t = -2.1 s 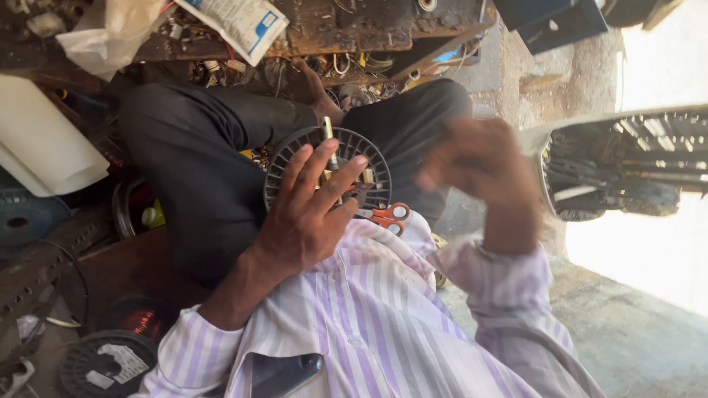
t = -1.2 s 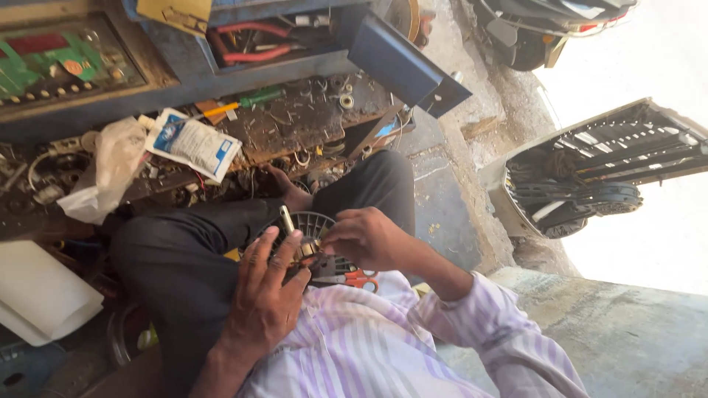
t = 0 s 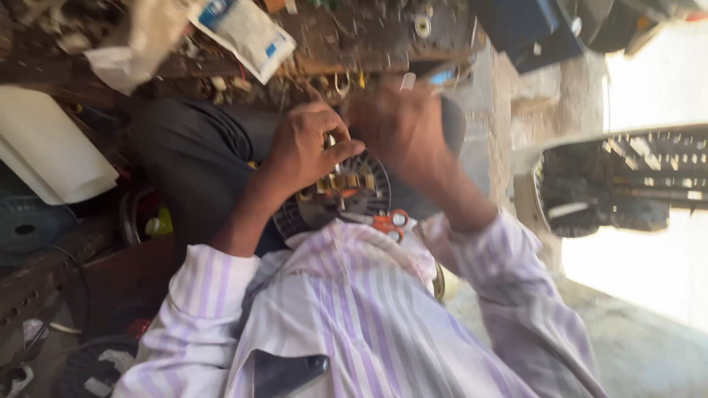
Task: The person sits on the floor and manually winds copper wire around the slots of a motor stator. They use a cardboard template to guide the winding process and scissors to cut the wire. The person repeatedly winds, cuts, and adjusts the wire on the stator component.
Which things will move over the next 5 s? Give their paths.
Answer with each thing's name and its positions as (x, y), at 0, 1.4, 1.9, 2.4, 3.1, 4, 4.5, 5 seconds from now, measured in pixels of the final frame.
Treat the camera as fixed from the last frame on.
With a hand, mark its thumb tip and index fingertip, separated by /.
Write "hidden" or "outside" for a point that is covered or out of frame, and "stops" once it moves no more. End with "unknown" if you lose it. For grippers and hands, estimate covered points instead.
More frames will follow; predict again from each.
thin copper wire: hidden (344, 135) (359, 157) (377, 164) (343, 123) (344, 144) (344, 155) (374, 150)
left hand: (352, 148)/(340, 142) (347, 156)/(336, 154) (341, 201)/(346, 188) (341, 161)/(335, 159) (352, 158)/(340, 154) (345, 183)/(347, 178) (351, 160)/(342, 153) (347, 161)/(336, 158)
right hand: (358, 133)/(358, 130) (352, 143)/(352, 136) (368, 163)/(367, 156) (394, 165)/(392, 166) (350, 131)/(355, 126) (370, 237)/(368, 235) (363, 172)/(357, 164) (359, 133)/(357, 129)

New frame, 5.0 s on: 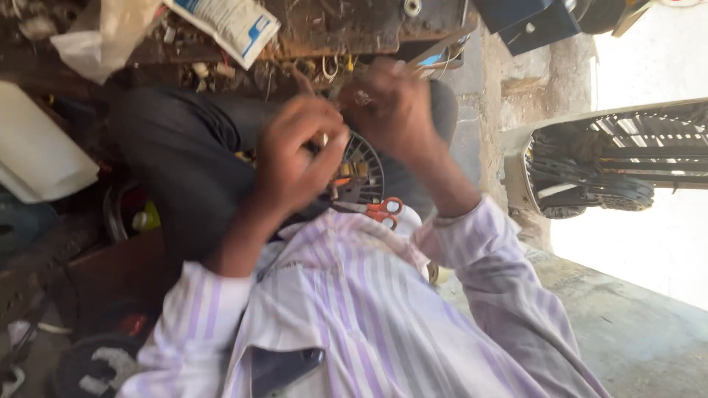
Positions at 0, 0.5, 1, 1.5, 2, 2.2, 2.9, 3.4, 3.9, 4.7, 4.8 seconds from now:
thin copper wire: (368, 136) (401, 130) (345, 98) (350, 125) (356, 151) (358, 162) hidden hidden hidden hidden hidden
left hand: (340, 147)/(329, 144) (355, 203)/(353, 194) (343, 158)/(329, 151) (335, 195)/(334, 189) (341, 164)/(338, 157) (335, 203)/(338, 191) (342, 199)/(340, 190) (344, 142)/(337, 133) (341, 208)/(346, 193) (366, 187)/(373, 173) (368, 185)/(374, 171)
right hand: (352, 119)/(350, 114) (401, 121)/(419, 112) (352, 97)/(362, 94) (365, 163)/(364, 154) (363, 223)/(363, 217) (372, 162)/(374, 156) (372, 194)/(378, 189) (349, 141)/(349, 125) (378, 184)/(376, 176) (344, 138)/(344, 131) (345, 138)/(347, 132)

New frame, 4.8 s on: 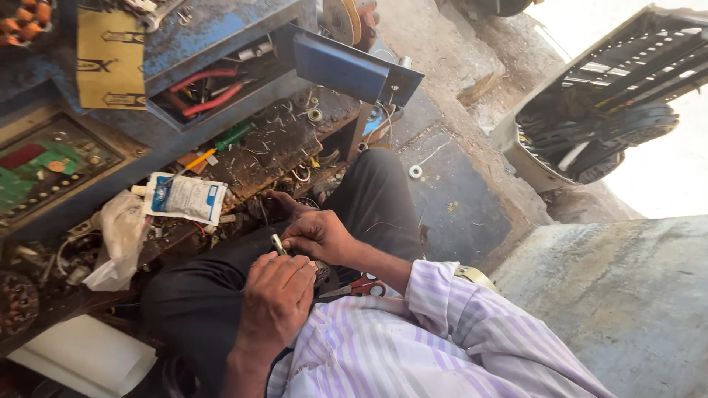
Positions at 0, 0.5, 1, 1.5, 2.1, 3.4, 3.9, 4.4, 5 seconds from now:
metal motor stator with shaft: (299, 266) (295, 271) (279, 285) (291, 277) (292, 279) (291, 275) stops
thin copper wire: hidden (279, 243) (291, 255) (305, 268) hidden (303, 268) (304, 267) (305, 265) hidden
left hand: (313, 278)/(311, 265) (292, 288)/(285, 281) (282, 267)/(280, 265) (302, 303)/(300, 287) (276, 268)/(278, 261) (304, 303)/(303, 289) (284, 257)/(274, 252) (303, 306)/(304, 288) (282, 251)/(270, 248)
right hand: (288, 245)/(287, 240) (285, 244)/(285, 238) (293, 279)/(295, 271) (315, 271)/(309, 267) (298, 299)/(307, 287) (317, 267)/(311, 263) (276, 247)/(278, 241) (315, 267)/(312, 261) (268, 240)/(270, 229)

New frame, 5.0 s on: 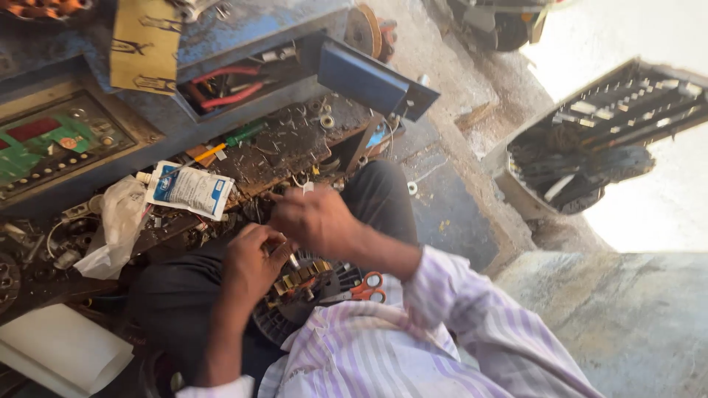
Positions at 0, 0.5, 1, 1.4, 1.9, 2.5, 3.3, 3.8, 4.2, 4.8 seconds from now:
metal motor stator with shaft: (300, 275) (300, 275) (301, 275) (294, 278) (292, 278) (284, 274) (290, 279) stops
thin copper wire: hidden hidden (317, 266) (298, 247) hidden hidden hidden hidden hidden hidden
left hand: (291, 252)/(279, 249) (310, 303)/(310, 291) (311, 304)/(308, 294) (299, 290)/(294, 286) (297, 293)/(298, 286) (287, 286)/(284, 275) (298, 294)/(292, 293) (297, 291)/(302, 282) (281, 267)/(276, 267) (293, 293)/(289, 291)
right hand: (280, 240)/(282, 229) (339, 279)/(335, 275) (322, 269)/(320, 262) (303, 243)/(303, 239) (331, 272)/(323, 271) (334, 274)/(329, 269) (302, 247)/(298, 241) (344, 294)/(333, 291) (299, 237)/(296, 234) (303, 250)/(297, 241)

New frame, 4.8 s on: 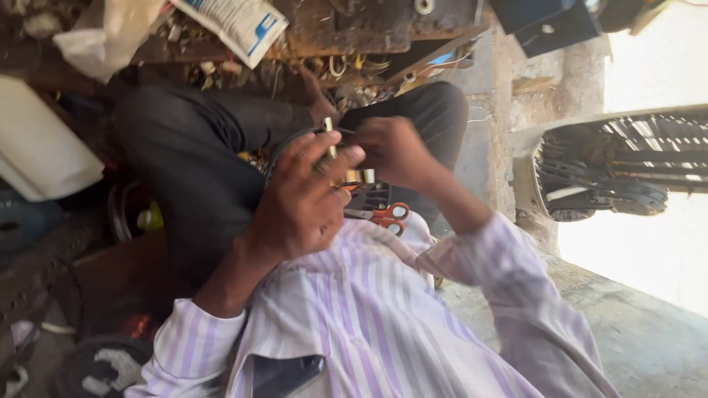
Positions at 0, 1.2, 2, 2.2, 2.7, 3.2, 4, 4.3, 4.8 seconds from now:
metal motor stator with shaft: (343, 177) (341, 183) (349, 187) (337, 192) (347, 181) (348, 179) (341, 189) (345, 180) (347, 182)
thin copper wire: hidden hidden hidden hidden (418, 181) (423, 230) (354, 225) (351, 139) (359, 148)
left hand: (337, 199)/(335, 195) (347, 207)/(354, 194) (358, 171)/(350, 161) (343, 158)/(336, 152) (363, 206)/(361, 183) (361, 210)/(360, 199) (349, 163)/(347, 147) (344, 193)/(345, 186) (341, 211)/(349, 200)
right hand: (357, 155)/(356, 142) (385, 172)/(384, 165) (358, 133)/(360, 123) (362, 156)/(359, 146) (424, 174)/(433, 169) (428, 228)/(438, 207) (367, 225)/(365, 222) (357, 141)/(356, 134) (384, 220)/(379, 216)

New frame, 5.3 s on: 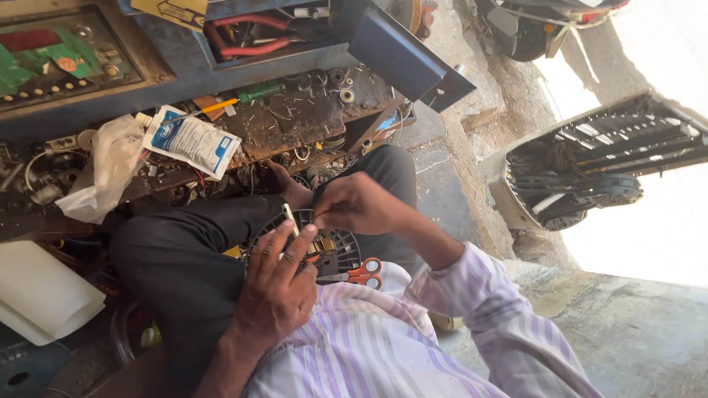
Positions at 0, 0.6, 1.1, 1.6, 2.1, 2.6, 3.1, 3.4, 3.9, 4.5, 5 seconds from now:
thin copper wire: (316, 224) (301, 212) hidden hidden hidden hidden (303, 185) (297, 186) (285, 188) (302, 204) (315, 217)
left hand: (312, 276)/(310, 267) (308, 253)/(301, 248) (307, 270)/(303, 261) (296, 237)/(292, 231) (303, 256)/(298, 247) (302, 266)/(302, 259) (302, 265)/(299, 260) (306, 249)/(306, 241) (300, 226)/(287, 222) (295, 244)/(288, 239) (299, 266)/(299, 259)
right hand: (321, 229)/(320, 223) (304, 207)/(301, 204) (336, 245)/(335, 237) (327, 278)/(324, 274) (310, 212)/(310, 207) (343, 281)/(340, 276) (307, 213)/(306, 211) (313, 273)/(316, 265) (295, 194)/(293, 188) (306, 207)/(306, 203) (328, 220)/(323, 215)

